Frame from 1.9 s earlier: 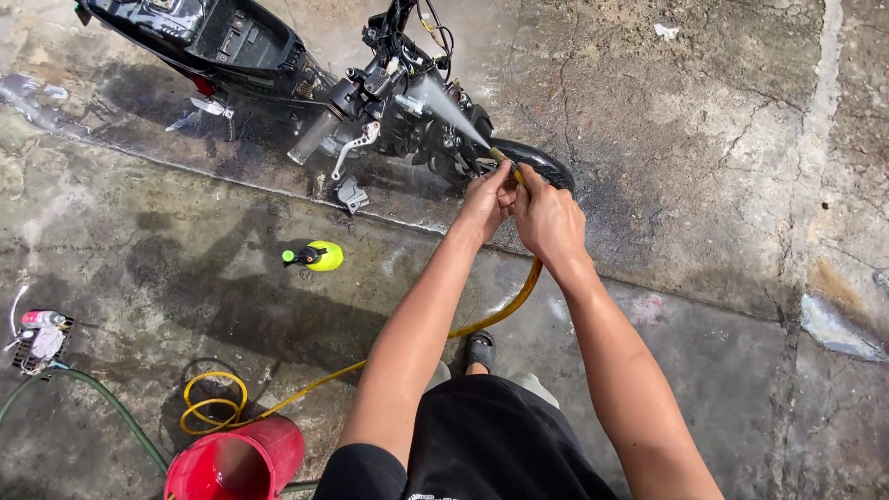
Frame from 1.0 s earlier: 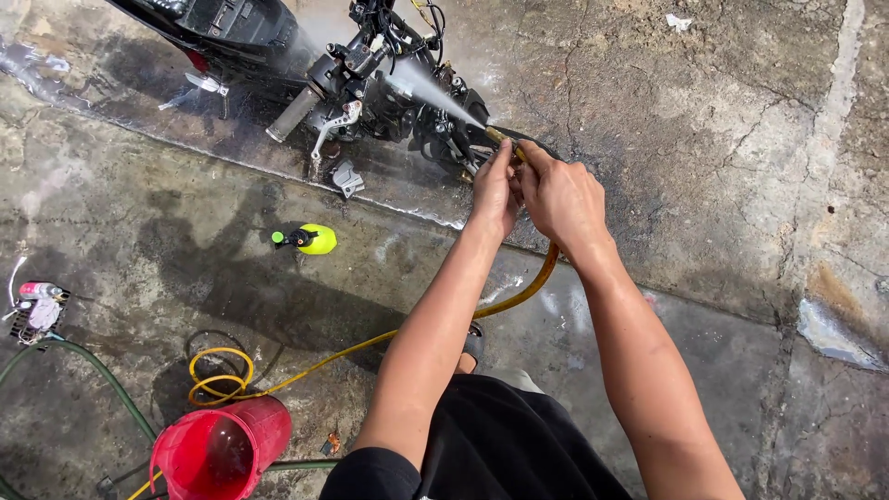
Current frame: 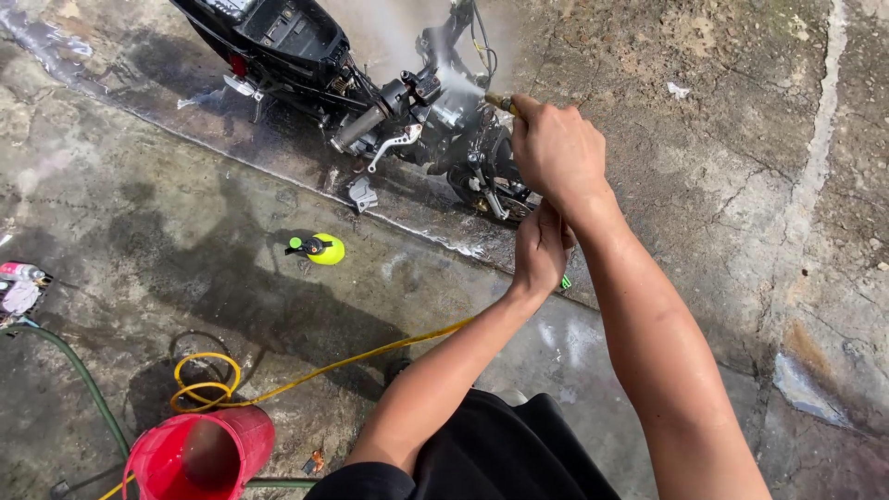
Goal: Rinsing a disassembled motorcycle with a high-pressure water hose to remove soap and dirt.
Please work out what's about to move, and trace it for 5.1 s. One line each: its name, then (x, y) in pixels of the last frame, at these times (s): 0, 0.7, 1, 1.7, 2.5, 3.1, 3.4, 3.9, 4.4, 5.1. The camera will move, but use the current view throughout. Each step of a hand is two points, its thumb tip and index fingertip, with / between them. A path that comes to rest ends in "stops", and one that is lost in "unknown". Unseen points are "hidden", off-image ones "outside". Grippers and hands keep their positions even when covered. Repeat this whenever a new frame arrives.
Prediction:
yellow hose with brass spray nozzle: (503, 103) (474, 146) (454, 186) (694, 233) (640, 216) (659, 237) (675, 241) (676, 241) (698, 184) (662, 236)
left hand: (549, 198)/(568, 236) (542, 282)/(552, 318) (547, 289)/(565, 323) (675, 275)/(652, 290) (628, 246)/(626, 278) (662, 256)/(662, 287) (682, 263)/(690, 290) (687, 261)/(694, 293) (709, 214)/(717, 247) (671, 252)/(681, 283)
right hand: (516, 126)/(508, 112) (491, 191)/(486, 175) (496, 208)/(482, 188) (716, 111)/(698, 85) (617, 123)/(602, 125) (621, 168)/(605, 163) (637, 180)/(620, 173) (637, 183)/(621, 176) (649, 126)/(631, 125) (628, 181)/(611, 171)

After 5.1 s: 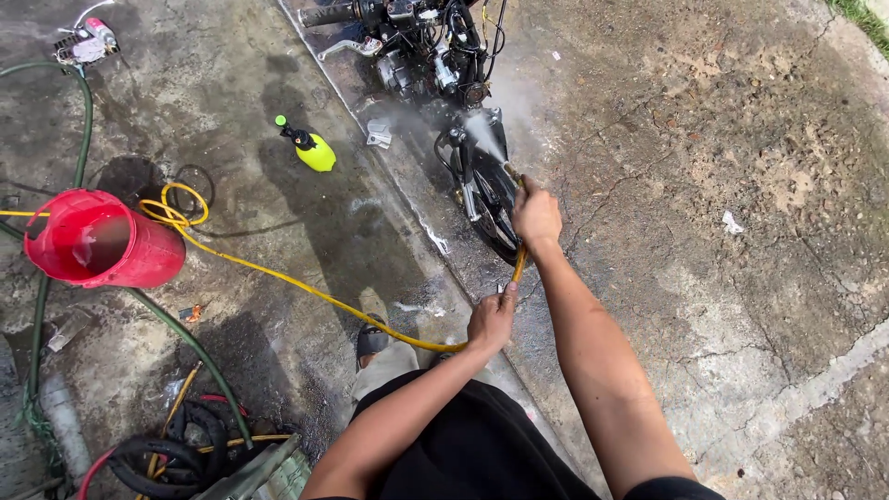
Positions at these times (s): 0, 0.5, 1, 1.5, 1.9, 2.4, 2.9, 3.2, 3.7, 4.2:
yellow hose with brass spray nozzle: (520, 265) (511, 278) (532, 265) (554, 255) (508, 302) (467, 336) (425, 348) (423, 358) stops
left hand: (513, 281)/(511, 322) (504, 293)/(498, 330) (521, 283)/(514, 318) (538, 274)/(515, 305) (497, 314)/(466, 335) (455, 341)/(423, 361) (411, 356)/(386, 371) (403, 361)/(383, 373) (397, 361)/(380, 373) (395, 358)/(380, 372)
right hand: (517, 193)/(517, 181) (514, 211)/(514, 199) (541, 179)/(538, 162) (579, 176)/(575, 159) (531, 254)/(531, 242) (497, 298)/(501, 290) (471, 313)/(481, 304) (476, 324)/(487, 315) stops

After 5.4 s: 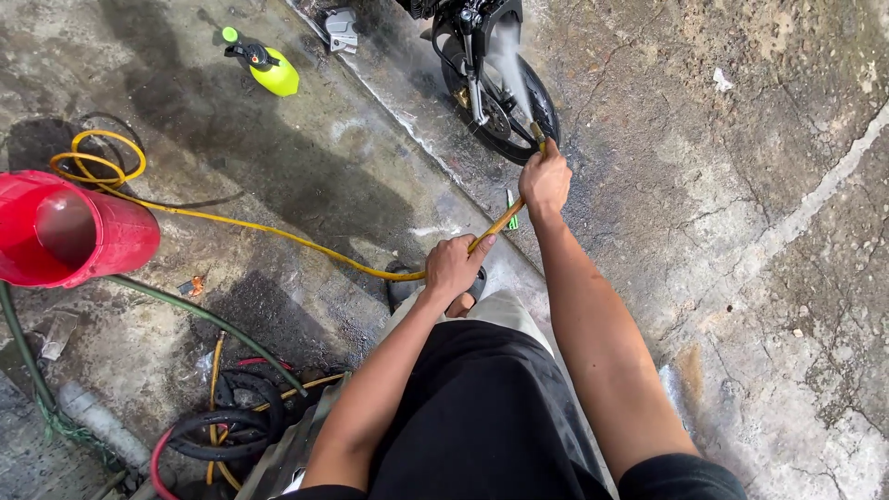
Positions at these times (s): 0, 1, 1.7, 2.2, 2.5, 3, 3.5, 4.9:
yellow hose with brass spray nozzle: (500, 222) (588, 199) (564, 201) (560, 206) (558, 214) (566, 202) (553, 213) (578, 219)
left hand: (491, 233)/(474, 260) (599, 206)/(579, 232) (576, 207)/(564, 231) (563, 214)/(547, 239) (560, 218)/(547, 243) (565, 203)/(556, 225) (554, 216)/(544, 229) (578, 224)/(574, 229)
right hand: (535, 158)/(537, 138) (593, 153)/(584, 148) (570, 161)/(566, 154) (576, 158)/(571, 152) (572, 163)/(568, 156) (576, 160)/(571, 152) (566, 170)/(562, 162) (587, 179)/(581, 173)

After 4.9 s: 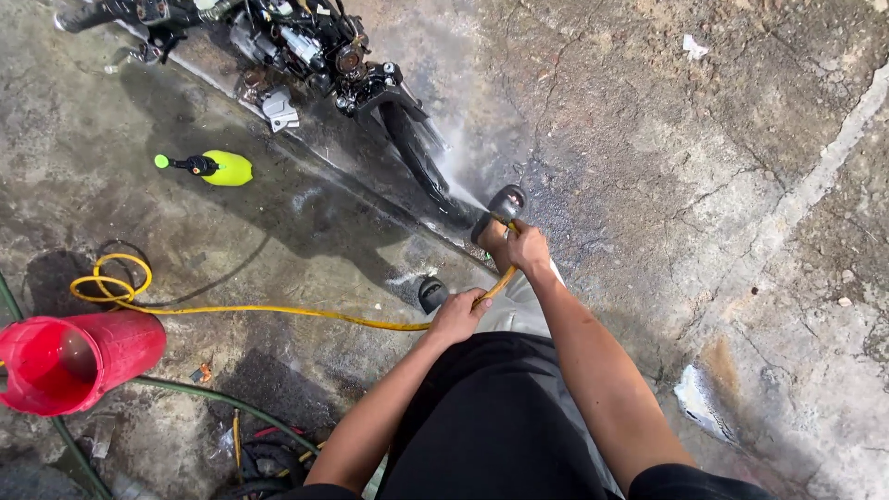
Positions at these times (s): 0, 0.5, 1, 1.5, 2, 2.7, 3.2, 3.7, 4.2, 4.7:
yellow hose with brass spray nozzle: (500, 283) (485, 297) (493, 295) (513, 288) (513, 295) (527, 288) (519, 271) (497, 226) (490, 219) (482, 223)
left hand: (487, 301)/(488, 302) (478, 312)/(478, 316) (488, 310)/(487, 312) (508, 308)/(507, 309) (504, 313)/(503, 317) (521, 304)/(518, 308) (511, 285)/(508, 290) (490, 235)/(491, 236) (478, 228)/(480, 230) (469, 233)/(471, 236)
right hand: (510, 233)/(508, 223) (489, 248)/(486, 234) (499, 246)/(492, 237) (518, 243)/(509, 234) (522, 246)/(514, 235) (542, 238)/(534, 227) (536, 216)/(530, 207) (509, 179)/(505, 176) (501, 176)/(498, 172) (499, 177)/(495, 175)

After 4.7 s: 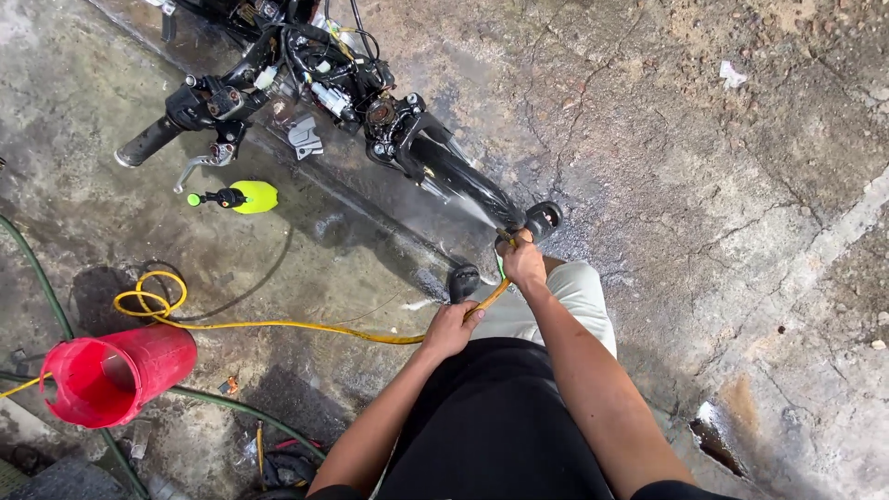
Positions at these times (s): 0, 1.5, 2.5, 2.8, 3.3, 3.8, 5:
yellow hose with brass spray nozzle: (493, 294) (496, 294) (495, 296) (492, 302) (498, 302) (502, 318) (475, 428)
left hand: (480, 310)/(482, 311) (483, 309)/(484, 310) (483, 314)/(484, 315) (485, 321)/(485, 321) (488, 319)/(487, 319) (493, 335)/(490, 337) (471, 442)/(472, 435)
right hand: (512, 246)/(509, 240) (516, 248)/(514, 243) (515, 254)/(510, 250) (513, 257)/(509, 254) (518, 263)/(512, 256) (526, 277)/(524, 272) (483, 376)/(483, 348)

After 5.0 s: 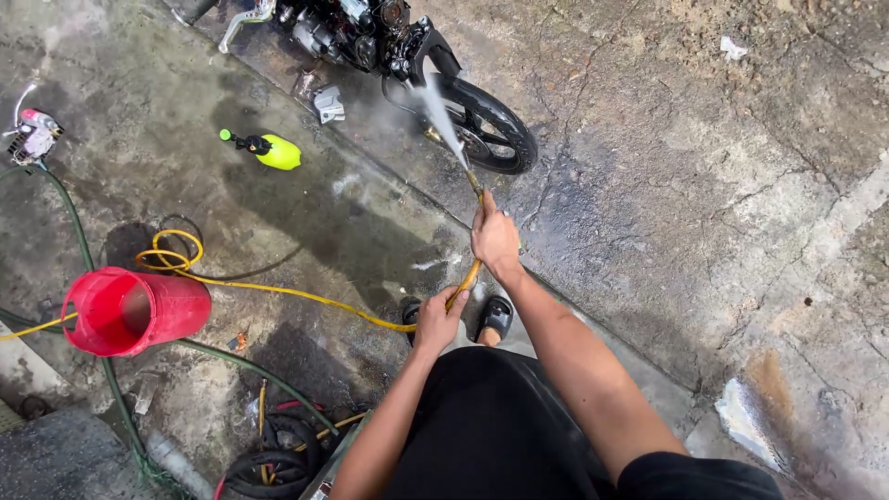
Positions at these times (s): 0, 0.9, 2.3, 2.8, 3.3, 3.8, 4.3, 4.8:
yellow hose with brass spray nozzle: (469, 276) (471, 225) (408, 234) (556, 202) (682, 133) (630, 53) outside outside
left hand: (465, 290)/(466, 292) (442, 247)/(452, 242) (401, 252)/(409, 244) (546, 220)/(544, 211) (683, 143)/(672, 143) (631, 63)/(624, 69) (553, 57)/(546, 70) outside/(592, 7)
right hand: (477, 213)/(479, 196) (486, 161)/(488, 158) (391, 170)/(391, 151) (556, 144)/(550, 128) (666, 83)/(651, 76) (617, 3)/(603, 7) outside outside

